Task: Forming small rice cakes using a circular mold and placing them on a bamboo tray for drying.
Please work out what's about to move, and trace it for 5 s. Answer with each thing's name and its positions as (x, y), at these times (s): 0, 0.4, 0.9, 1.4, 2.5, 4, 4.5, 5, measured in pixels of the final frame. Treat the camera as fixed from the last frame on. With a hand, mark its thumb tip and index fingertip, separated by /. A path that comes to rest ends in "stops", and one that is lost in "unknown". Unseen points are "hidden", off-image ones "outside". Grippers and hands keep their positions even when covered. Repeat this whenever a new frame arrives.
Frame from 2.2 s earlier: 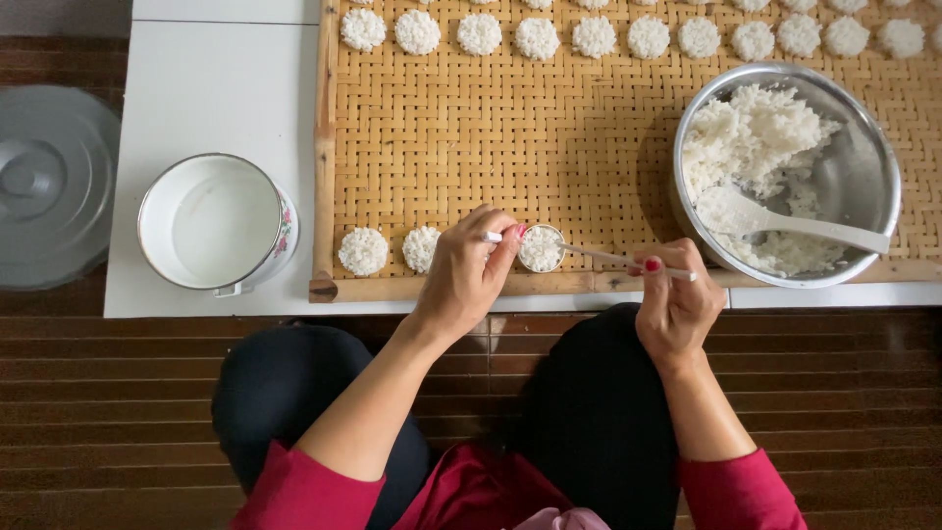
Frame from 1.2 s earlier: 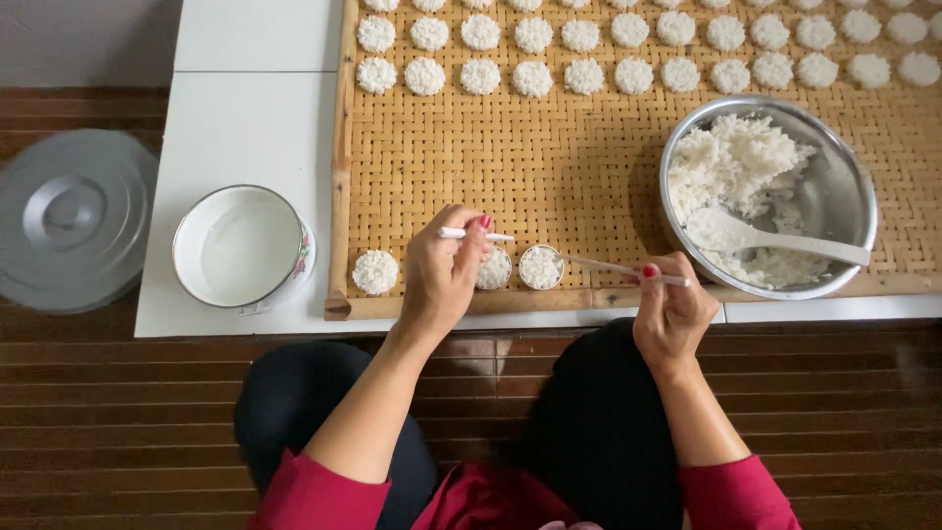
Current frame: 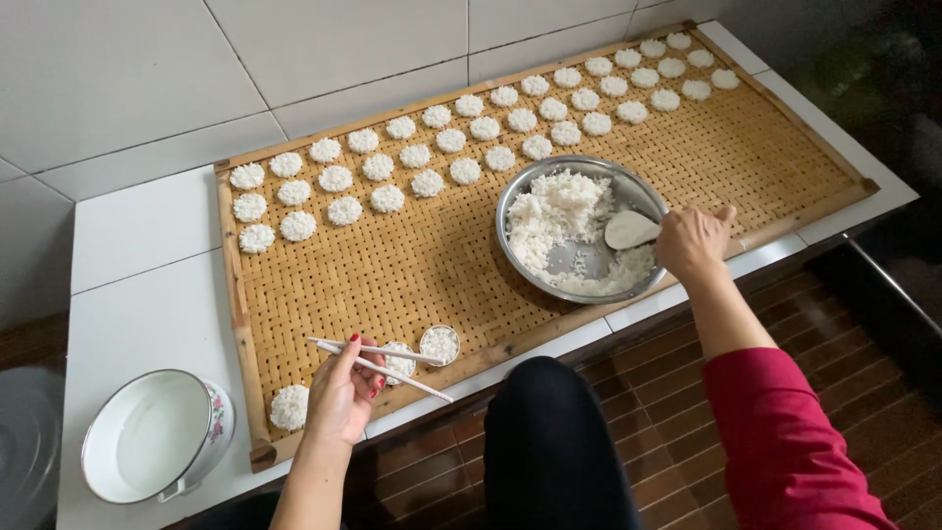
white chopstick: (384, 371) (382, 370) (378, 369) (377, 369) (361, 369) (392, 356) (377, 352) (354, 346)
white chopstick: (375, 350) (374, 348) (370, 348) (369, 348) (349, 350) (386, 340) (360, 337) (333, 335)
white plastic rice paddle: (652, 231) (596, 251) (570, 249) (596, 259) (489, 319) (474, 325) (559, 266) (568, 292)
left hand: (354, 341)/(373, 344) (351, 340)/(370, 342) (346, 335)/(366, 339) (343, 337)/(362, 341) (346, 342)/(360, 339) (384, 336)/(393, 334) (357, 335)/(366, 333) (323, 333)/(334, 328)
right hand: (668, 232)/(677, 246) (616, 251)/(605, 249) (584, 250)/(579, 246) (605, 267)/(601, 254) (515, 325)/(502, 313) (500, 332)/(497, 317) (592, 272)/(593, 261) (490, 329)/(491, 324)

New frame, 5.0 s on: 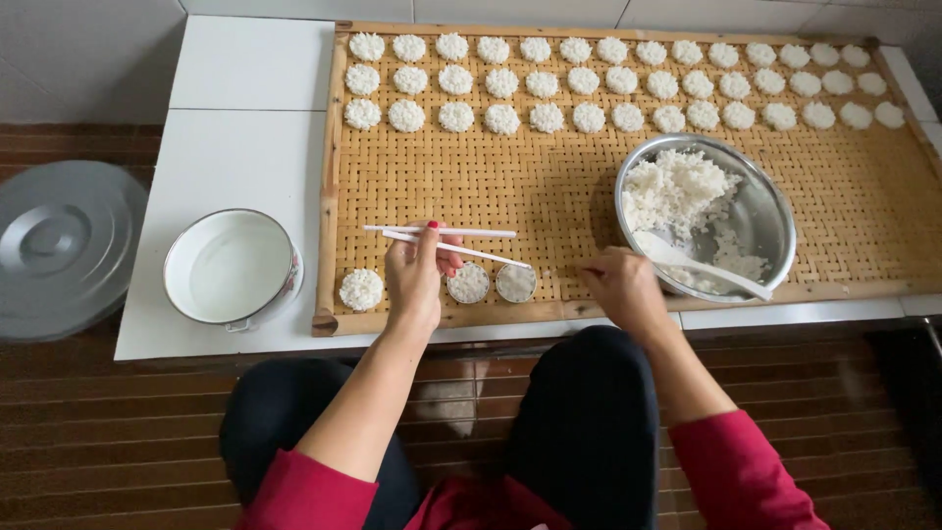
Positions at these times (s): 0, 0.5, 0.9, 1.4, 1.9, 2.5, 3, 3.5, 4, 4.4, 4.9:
white chopstick: (456, 249) (454, 250) (455, 251) (474, 261) (461, 267) (451, 256) stops
white chopstick: (440, 231) (438, 230) (438, 232) (460, 242) (585, 252) (586, 265) (566, 270) (586, 270) (578, 269) (596, 272) (594, 273)
left hand: (432, 226)/(442, 225) (430, 224)/(441, 226) (431, 224)/(443, 227) (447, 236)/(457, 237) (438, 232)/(454, 239) (442, 233)/(456, 244) (445, 238)/(460, 251) stops
right hand: (582, 278)/(584, 274) (552, 278)/(550, 270) (532, 280)/(530, 269) (524, 266)/(521, 240) (630, 240)/(609, 245) (622, 254)/(603, 261) (600, 256)/(585, 264) (618, 257)/(600, 266) (606, 255)/(590, 268) (628, 257)/(608, 268) (622, 255)/(602, 268)

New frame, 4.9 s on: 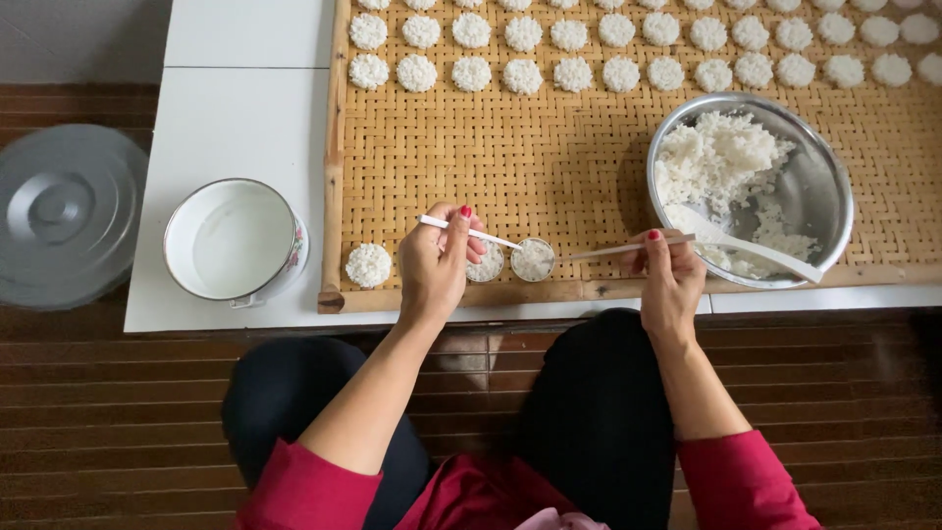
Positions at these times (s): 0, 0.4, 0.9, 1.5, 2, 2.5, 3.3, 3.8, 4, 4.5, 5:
white chopstick: (471, 233) (470, 232) (470, 232) (468, 232) (470, 233) (469, 233) (505, 278) (423, 226) (411, 220) (369, 207) (331, 212)
white chopstick: (624, 249) (623, 249) (607, 247) (618, 250) (617, 249) (616, 247) (579, 257) (417, 205) (405, 200) (358, 186) (316, 192)
thin ring mold: (531, 259) (531, 259) (531, 259) (531, 259) (531, 259) (531, 259) (531, 259) (531, 259) (531, 259) (531, 259) (476, 258)
left hand: (466, 210)/(481, 225) (464, 210)/(479, 224) (465, 208)/(477, 222) (461, 210)/(476, 224) (463, 211)/(478, 222) (464, 211)/(476, 224) (492, 232)/(510, 239) (381, 184)/(406, 197) (369, 181)/(394, 192) (313, 174)/(343, 180) (268, 182)/(300, 185)
right hand: (657, 229)/(633, 243) (655, 229)/(633, 246) (640, 228)/(622, 246) (651, 231)/(631, 248) (651, 231)/(629, 247) (648, 231)/(627, 246) (595, 276)/(584, 268) (596, 257)/(598, 253) (594, 261)/(594, 254) (533, 263)/(531, 262) (496, 279)/(467, 231)

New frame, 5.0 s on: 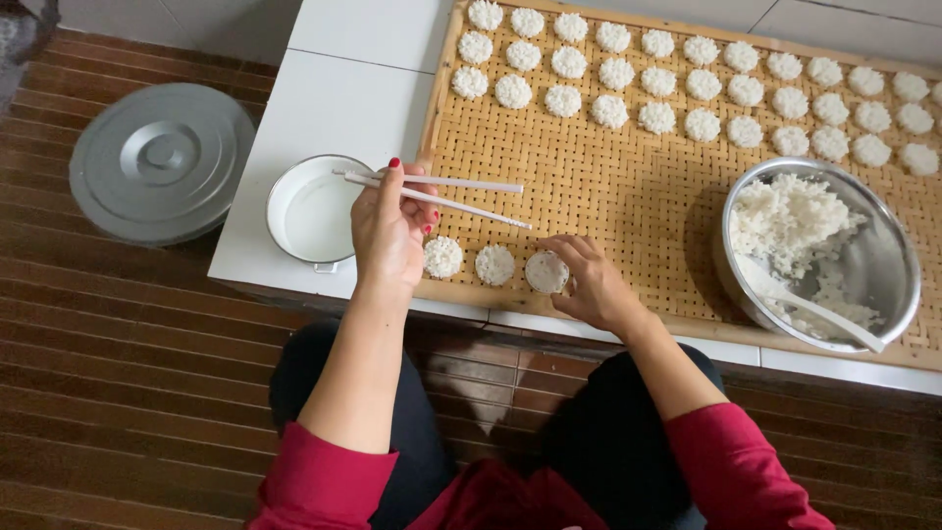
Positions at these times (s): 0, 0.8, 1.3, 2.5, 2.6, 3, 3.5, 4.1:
white chopstick: (437, 200) (444, 204) (446, 205) (462, 207) (464, 208) (472, 211) (550, 258) (795, 267)
white chopstick: (428, 180) (437, 183) (440, 184) (457, 187) (459, 187) (470, 191) (553, 244) (805, 261)
thin ring mold: (548, 271) (544, 274) (546, 271) (639, 288) (610, 288) (618, 286) (655, 286) (655, 286)
left hand: (390, 163)/(416, 170) (399, 165)/(423, 174) (406, 166)/(428, 174) (422, 168)/(444, 179) (424, 167)/(446, 178) (440, 171)/(460, 181) (559, 243)/(562, 253) (597, 279)/(592, 275)
right hand: (559, 295)/(541, 244) (549, 297)/(540, 251) (547, 295)/(543, 247) (608, 308)/(614, 264) (600, 312)/(595, 260) (605, 272)/(613, 270) (565, 286)/(555, 263) (834, 295)/(828, 318)

